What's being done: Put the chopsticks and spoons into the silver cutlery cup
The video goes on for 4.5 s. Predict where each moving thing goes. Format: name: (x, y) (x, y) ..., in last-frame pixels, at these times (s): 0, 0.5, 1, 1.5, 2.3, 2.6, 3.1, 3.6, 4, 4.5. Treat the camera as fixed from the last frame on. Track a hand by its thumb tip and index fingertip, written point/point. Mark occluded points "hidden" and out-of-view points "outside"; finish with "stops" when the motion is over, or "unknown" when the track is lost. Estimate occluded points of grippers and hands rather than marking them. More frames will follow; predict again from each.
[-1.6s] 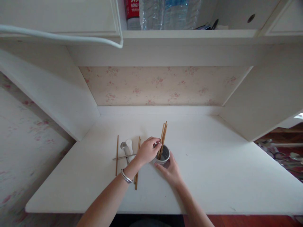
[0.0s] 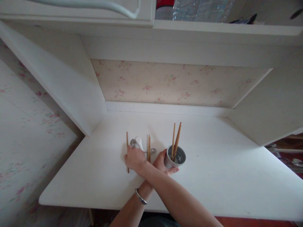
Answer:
dark wooden chopstick: (128, 152) (122, 146) (205, 133) (187, 141) (180, 142) (187, 142) stops
light wooden chopstick: (148, 150) (148, 150) (148, 150) (148, 150) (148, 150) (148, 150) (151, 159) (150, 158) (162, 139) (175, 137)
right hand: (127, 155)/(129, 151) (128, 156)/(125, 144) (194, 143)/(190, 142) (183, 144)/(182, 143) (181, 145)/(177, 142) (173, 166)/(178, 147) (171, 166)/(176, 151) stops

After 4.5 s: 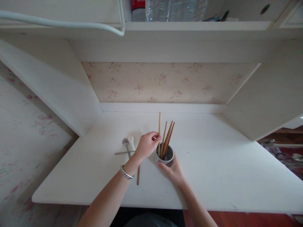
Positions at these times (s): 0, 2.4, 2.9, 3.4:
brown wooden chopstick: (139, 169) (133, 150) (191, 130) (171, 139)
right hand: (159, 163)/(166, 147) (129, 151)/(127, 151) (180, 135)/(187, 128) (169, 142)/(168, 143)

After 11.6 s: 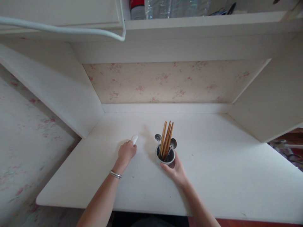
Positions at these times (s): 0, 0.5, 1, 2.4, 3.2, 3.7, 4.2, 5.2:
silver cutlery cup: hidden hidden (167, 159) (167, 156) (208, 140) stops
bunch of wooden chopsticks: (167, 140) (167, 140) (167, 140) (171, 138) (224, 125) (221, 124) stops
long slim metal spoon: (171, 148) (171, 148) (171, 148) (176, 147) (225, 136) (222, 134) stops
short round metal spoon: (159, 142) (159, 142) (159, 142) (162, 137) (213, 125) (210, 125) stops
white ceramic spoon: (134, 141) (140, 140) (164, 143) (169, 155) (216, 139) (214, 138) stops
left hand: (134, 144)/(133, 147) (144, 143)/(143, 144) (165, 144)/(164, 147) (141, 182)/(140, 187) (141, 183)/(143, 186) (141, 184)/(143, 187) (141, 181)/(142, 185) (140, 171)/(139, 179)

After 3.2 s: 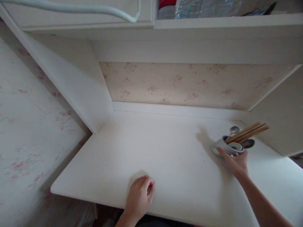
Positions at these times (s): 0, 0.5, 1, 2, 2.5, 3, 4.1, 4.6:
left hand: (151, 185)/(153, 188) (151, 185)/(153, 188) (152, 182)/(152, 187) (151, 172)/(149, 180) stops

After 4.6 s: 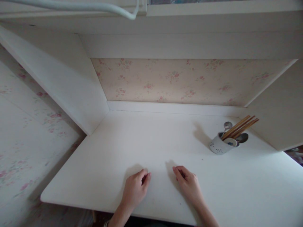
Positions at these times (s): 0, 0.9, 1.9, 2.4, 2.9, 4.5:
silver cutlery cup: (222, 144) (222, 144) (209, 152) (201, 156) (155, 199) (171, 189)
bunch of wooden chopsticks: (240, 128) (240, 128) (215, 130) (201, 131) (135, 161) hidden
long slim metal spoon: (240, 139) (240, 139) (221, 140) (210, 140) (144, 164) hidden
short round metal spoon: (227, 127) (227, 127) (205, 131) (193, 133) hidden hidden
white ceramic spoon: (231, 143) (231, 143) (216, 147) (208, 149) (143, 171) hidden
left hand: (149, 174)/(147, 182) (150, 174)/(147, 181) (149, 174)/(148, 182) (152, 175)/(152, 169) (139, 158)/(146, 153) unknown

